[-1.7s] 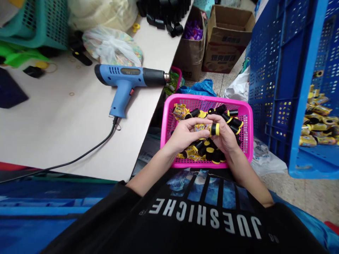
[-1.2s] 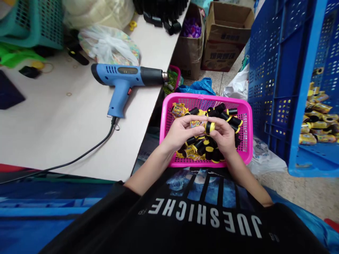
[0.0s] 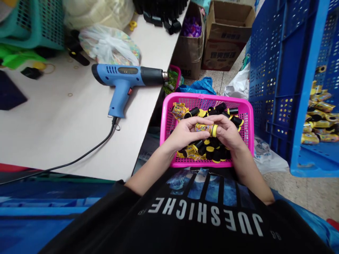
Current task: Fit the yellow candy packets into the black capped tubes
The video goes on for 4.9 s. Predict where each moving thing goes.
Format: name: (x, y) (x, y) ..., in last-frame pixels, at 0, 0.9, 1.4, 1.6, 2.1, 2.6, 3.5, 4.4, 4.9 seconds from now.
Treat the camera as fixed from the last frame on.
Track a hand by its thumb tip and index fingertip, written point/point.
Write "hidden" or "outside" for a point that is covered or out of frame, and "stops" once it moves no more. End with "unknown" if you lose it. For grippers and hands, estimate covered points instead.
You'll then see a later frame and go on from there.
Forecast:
yellow candy packet: hidden hidden hidden hidden (202, 111) (198, 115) (204, 126) (203, 129) (203, 131)
left hand: (211, 137)/(211, 124) (220, 139)/(216, 125) (185, 154)/(191, 142) (190, 126)/(192, 124) (203, 115)/(194, 113) (197, 114)/(195, 112) (207, 130)/(207, 118) (213, 139)/(210, 126) (216, 140)/(211, 129)
right hand: (216, 129)/(209, 121) (216, 125)/(203, 118) (196, 129)/(197, 126) (199, 125)/(201, 127) (202, 112)/(206, 101) (205, 128)/(214, 125) (207, 135)/(206, 116) (216, 123)/(201, 118) (218, 126)/(204, 119)

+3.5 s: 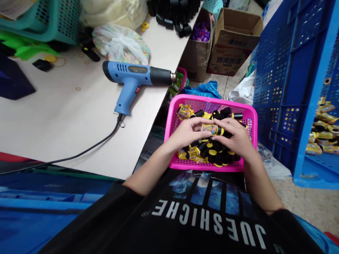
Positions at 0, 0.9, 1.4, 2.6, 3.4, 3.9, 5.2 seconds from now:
yellow candy packet: (210, 129) (209, 132) (209, 134) (221, 134) (214, 140) (212, 129) hidden
black tube with yellow cap: (217, 131) (213, 133) (213, 134) (224, 135) (218, 140) (216, 129) hidden
left hand: (213, 133)/(214, 122) (219, 143)/(216, 129) (222, 145)/(217, 133) (215, 133)/(219, 127) (227, 151)/(226, 135) (228, 145)/(225, 125) (193, 128)/(196, 126)
right hand: (212, 138)/(212, 120) (223, 127)/(207, 121) (224, 130)/(210, 123) (220, 144)/(225, 126) (227, 136)/(210, 125) (229, 128)/(209, 119) (208, 128)/(206, 124)

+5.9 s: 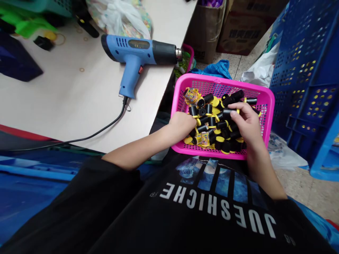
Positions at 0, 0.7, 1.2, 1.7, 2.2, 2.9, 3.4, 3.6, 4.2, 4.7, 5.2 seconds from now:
yellow candy packet: hidden (221, 106) (220, 121) (219, 111) (219, 112) (218, 109) (222, 106) (220, 105) (221, 106) (222, 104) (224, 105)
black tube with yellow cap: hidden hidden (236, 121) (236, 115) (236, 112) (231, 114) stops
right hand: (231, 111)/(228, 108) (222, 112)/(226, 119) (231, 109)/(221, 112) (243, 102)/(235, 106) (237, 116)/(237, 104) (232, 113)/(232, 109) (231, 111)/(231, 113) (232, 108)/(232, 113) (232, 111)/(233, 110) (232, 107)/(236, 113) (231, 108)/(236, 116)

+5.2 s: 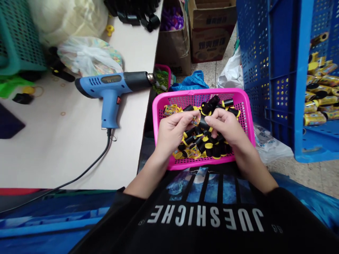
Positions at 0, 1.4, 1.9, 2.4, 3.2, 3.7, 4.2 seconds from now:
yellow candy packet: (195, 119) (195, 130) (197, 135) (186, 121) hidden hidden hidden
black tube with yellow cap: (204, 123) (200, 130) (201, 135) (191, 121) hidden hidden hidden
left hand: (193, 114)/(197, 113) (208, 140)/(205, 125) (209, 144)/(208, 127) (199, 124)/(196, 112) (175, 133)/(175, 136) (170, 122)/(175, 120) (172, 122)/(175, 124)
right hand: (203, 120)/(212, 124) (209, 128)/(202, 122) (208, 134)/(199, 125) (193, 115)/(188, 107) (179, 124)/(182, 125) (172, 108)/(171, 106) (169, 108)/(171, 106)

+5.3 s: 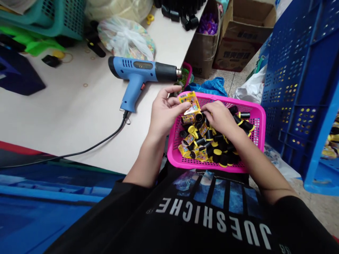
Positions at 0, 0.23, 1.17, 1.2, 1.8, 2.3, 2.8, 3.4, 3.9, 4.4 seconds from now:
yellow candy packet: (190, 102) (196, 106) (204, 112) (204, 112) (209, 118) (210, 119) (213, 121) (222, 131) (220, 128) (219, 130)
black tube with yellow cap: hidden hidden (232, 139) (232, 138) (232, 139) (235, 136) (240, 136) (247, 129) (237, 131) (231, 132)
left hand: (189, 102)/(182, 92) (195, 103)/(191, 100) (203, 108)/(200, 110) (203, 109)/(200, 111) (209, 115)/(204, 117) (212, 117)/(207, 118) (213, 120)/(209, 121) (222, 129)/(220, 129) (217, 124)/(217, 122) (220, 125)/(218, 123)
right hand: (203, 113)/(199, 113) (203, 112)/(197, 110) (235, 127)/(231, 132) (235, 127)/(230, 128) (232, 125)/(226, 123) (233, 134)/(230, 123) (249, 128)/(243, 129) (255, 124)/(250, 117) (240, 133)/(249, 128) (234, 133)/(242, 127)

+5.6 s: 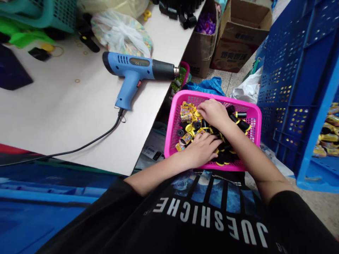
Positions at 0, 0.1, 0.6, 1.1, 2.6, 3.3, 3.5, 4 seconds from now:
yellow candy packet: hidden hidden hidden (186, 105) (206, 113) (207, 122) (208, 125) (215, 141)
black tube with yellow cap: hidden hidden hidden hidden (230, 110) (214, 121) (213, 125) (218, 141)
left hand: (217, 154)/(221, 144) (214, 155)/(219, 142) (195, 125)/(190, 132) (182, 99)/(182, 107) (204, 111)/(203, 108) (216, 126)/(213, 115) (219, 129)/(218, 118) (220, 143)/(222, 138)
right hand: (199, 110)/(199, 111) (194, 112)/(195, 112) (190, 104)/(191, 104) (189, 104)/(190, 102) (234, 110)/(231, 101) (221, 122)/(214, 112) (223, 114)/(206, 113) (210, 100)/(207, 104)

